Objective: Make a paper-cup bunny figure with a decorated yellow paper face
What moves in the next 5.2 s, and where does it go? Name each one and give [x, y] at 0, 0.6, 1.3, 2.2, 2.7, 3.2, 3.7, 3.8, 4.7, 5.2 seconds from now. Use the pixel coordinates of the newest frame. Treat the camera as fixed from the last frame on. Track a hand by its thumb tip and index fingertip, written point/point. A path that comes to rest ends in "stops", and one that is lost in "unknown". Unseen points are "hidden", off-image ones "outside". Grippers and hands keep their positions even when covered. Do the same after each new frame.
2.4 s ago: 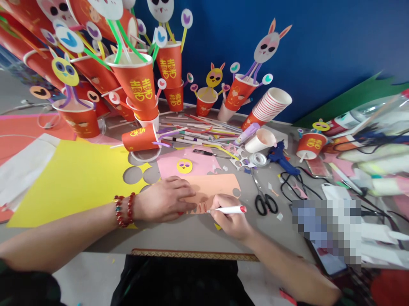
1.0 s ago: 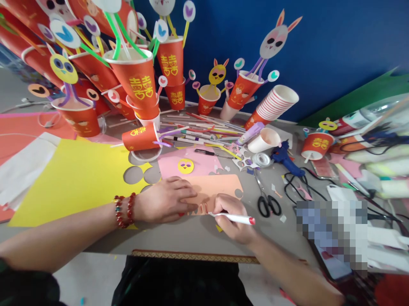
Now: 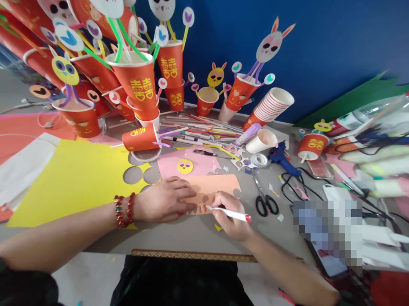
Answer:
right hand: [216, 208]/[219, 216] [217, 208]/[220, 217] [211, 210]/[213, 215] [212, 211]/[215, 217] [211, 210]/[214, 216] [211, 211]/[215, 217] [211, 208]/[214, 214] [211, 209]/[214, 215] [212, 208]/[215, 214] [216, 203]/[216, 207]

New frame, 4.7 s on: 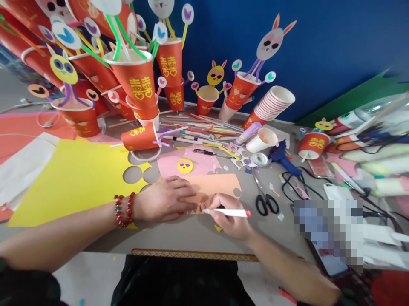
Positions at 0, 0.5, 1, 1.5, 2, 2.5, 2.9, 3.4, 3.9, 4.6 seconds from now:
white marker with red end: [230, 212] [236, 210] [232, 215] [233, 216] [233, 214] [234, 213] [233, 214] [244, 196] [274, 189] [251, 223]
red marker cap: hidden hidden hidden hidden hidden hidden hidden [181, 212] [184, 199] [214, 209]
left hand: [183, 211]/[197, 207] [183, 212]/[197, 207] [183, 211]/[196, 207] [183, 211]/[197, 207] [183, 211]/[196, 208] [183, 211]/[196, 207] [183, 211]/[197, 207] [185, 211]/[198, 208] [196, 210]/[201, 205] [234, 226]/[226, 223]
right hand: [211, 207]/[214, 213] [215, 202]/[216, 206] [216, 208]/[217, 214] [216, 208]/[219, 216] [216, 208]/[219, 216] [216, 207]/[219, 216] [216, 208]/[220, 217] [230, 191]/[229, 191] [270, 184]/[264, 189] [254, 225]/[246, 236]

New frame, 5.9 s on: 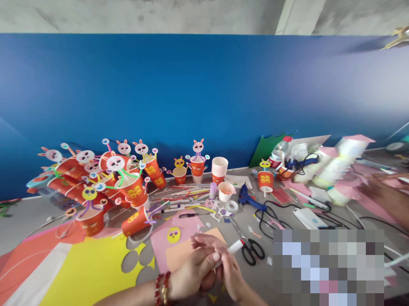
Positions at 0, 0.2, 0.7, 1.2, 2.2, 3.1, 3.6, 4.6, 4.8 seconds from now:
white marker with red end: [234, 247] [221, 234] [199, 210] [199, 210] [199, 210] [199, 210] [199, 210] hidden hidden
peach paper sheet: [185, 252] [185, 252] [185, 252] [185, 252] [185, 252] [185, 252] [213, 265] [214, 230] [208, 225]
black-handled scissors: [247, 243] [247, 243] [249, 245] [262, 258] [239, 259] [235, 256] [254, 249] [255, 238] [257, 258]
left hand: [219, 250]/[222, 269] [203, 225]/[202, 229] [195, 245]/[192, 238] [194, 252]/[191, 241] [192, 254]/[192, 237] [205, 253]/[198, 236] [210, 259]/[212, 245] [207, 246]/[212, 262] [204, 243]/[209, 256]
right hand: [216, 243]/[197, 240] [227, 234]/[213, 225] [254, 255]/[255, 254] [267, 268]/[266, 266] [240, 261]/[237, 259] [236, 263]/[234, 258] [246, 255]/[247, 252] [237, 239]/[244, 238] [242, 260]/[245, 263]

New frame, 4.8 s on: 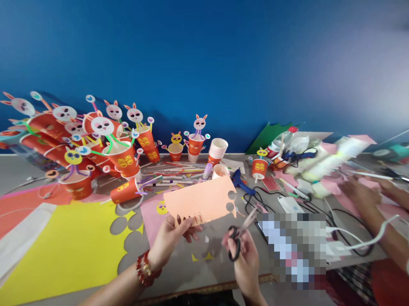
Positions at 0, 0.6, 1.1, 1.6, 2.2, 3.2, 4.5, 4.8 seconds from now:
black-handled scissors: [240, 233] [208, 243] [205, 238] [205, 238] [204, 239] [206, 240] [208, 243] [210, 243]
left hand: [194, 217]/[197, 228] [194, 215]/[194, 217] [193, 215]/[194, 217] [193, 215]/[193, 217] [192, 216]/[192, 220] [191, 216]/[190, 226] [192, 217]/[192, 217] [193, 217]/[192, 216]
right hand: [227, 234]/[229, 236] [203, 249]/[203, 253] [200, 241]/[202, 248] [199, 239]/[202, 250] [199, 241]/[201, 251] [201, 244]/[207, 253] [205, 248]/[209, 257] [207, 249]/[212, 258]

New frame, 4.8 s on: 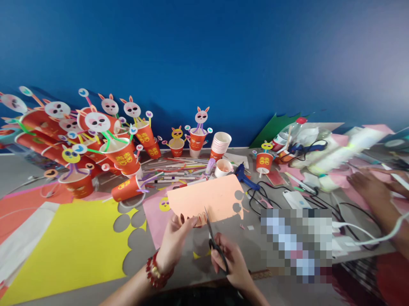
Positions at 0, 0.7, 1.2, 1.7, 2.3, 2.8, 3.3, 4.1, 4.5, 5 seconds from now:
peach paper sheet: [205, 200] [209, 203] [213, 210] [215, 212] [217, 209] [215, 207] [210, 202] [215, 207] stops
left hand: [196, 216]/[195, 214] [198, 215]/[199, 208] [201, 220]/[202, 210] [201, 221]/[204, 211] [201, 217]/[200, 215] [199, 217]/[197, 225] stops
right hand: [211, 247]/[217, 255] [212, 248]/[221, 256] [215, 253]/[227, 258] unknown

